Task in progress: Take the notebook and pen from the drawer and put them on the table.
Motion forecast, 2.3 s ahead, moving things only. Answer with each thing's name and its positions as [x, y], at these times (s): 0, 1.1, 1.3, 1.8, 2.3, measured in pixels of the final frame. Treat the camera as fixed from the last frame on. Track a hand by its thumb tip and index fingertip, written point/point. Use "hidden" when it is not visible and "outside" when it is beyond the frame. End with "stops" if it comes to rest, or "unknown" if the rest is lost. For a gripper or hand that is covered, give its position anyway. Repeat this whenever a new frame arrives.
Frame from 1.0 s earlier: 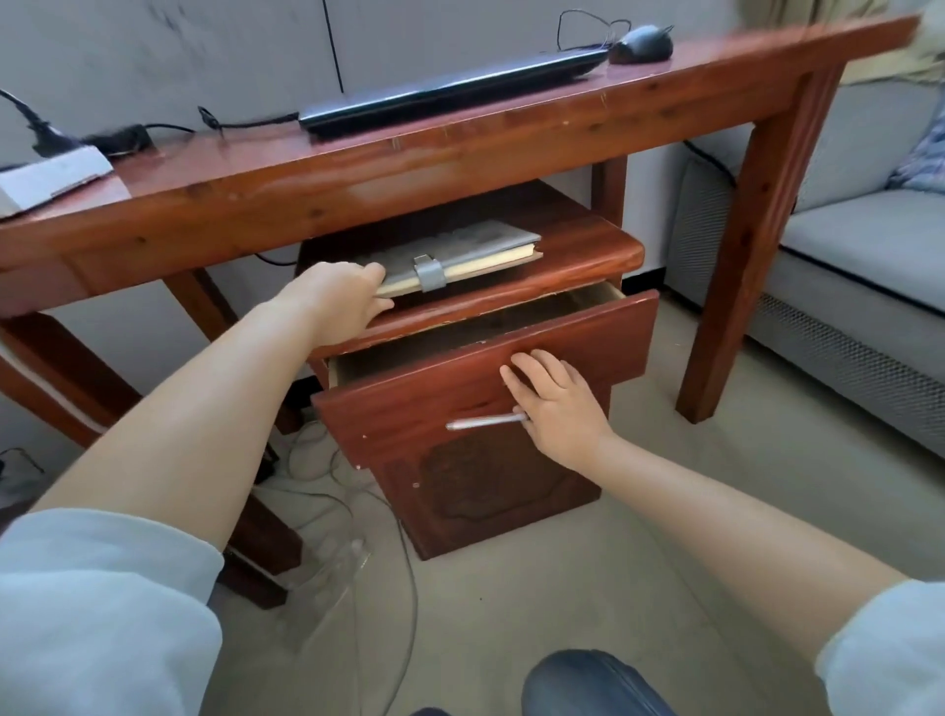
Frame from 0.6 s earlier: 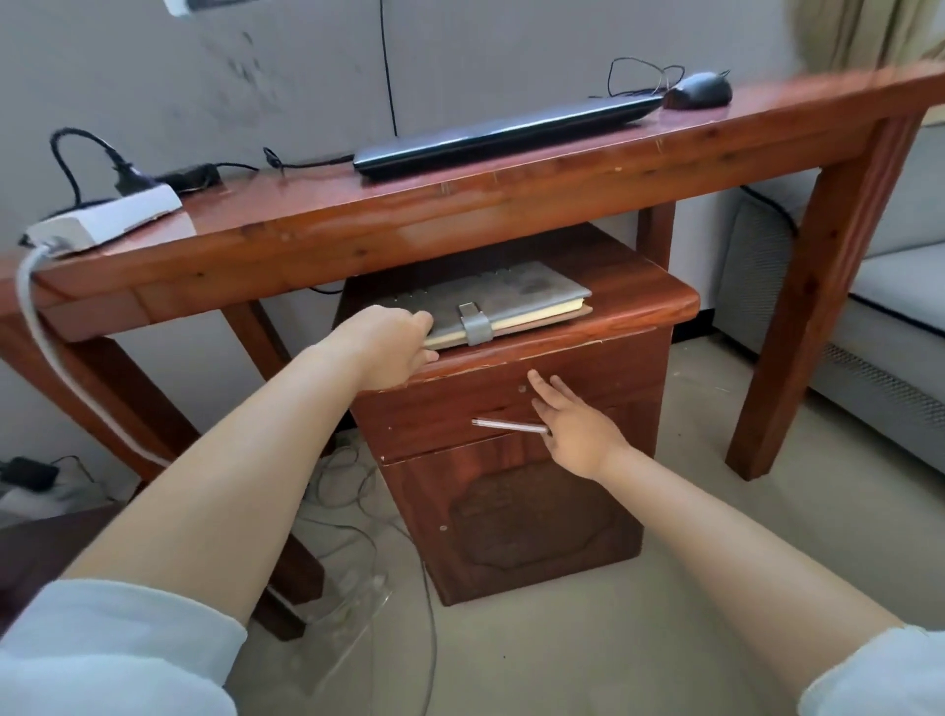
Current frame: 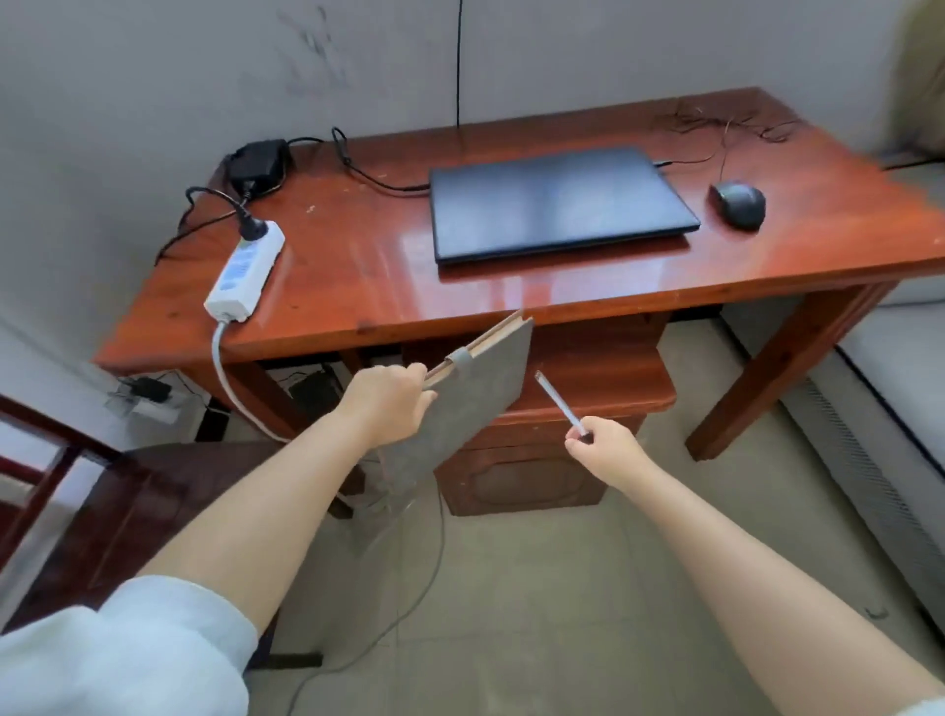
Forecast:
gray notebook with clasp: [453, 402] [336, 206] [346, 224] [336, 238] [340, 251]
silver-white pen: [563, 406] [474, 181] [471, 199] [434, 227] [400, 240]
left hand: [431, 385]/[412, 377] [358, 224]/[348, 207] [378, 244]/[361, 225] [376, 240]/[354, 252] [339, 262]/[300, 240]
right hand: [570, 436]/[571, 449] [475, 184]/[476, 189] [469, 201]/[473, 206] [426, 223]/[437, 239] [397, 242]/[408, 251]

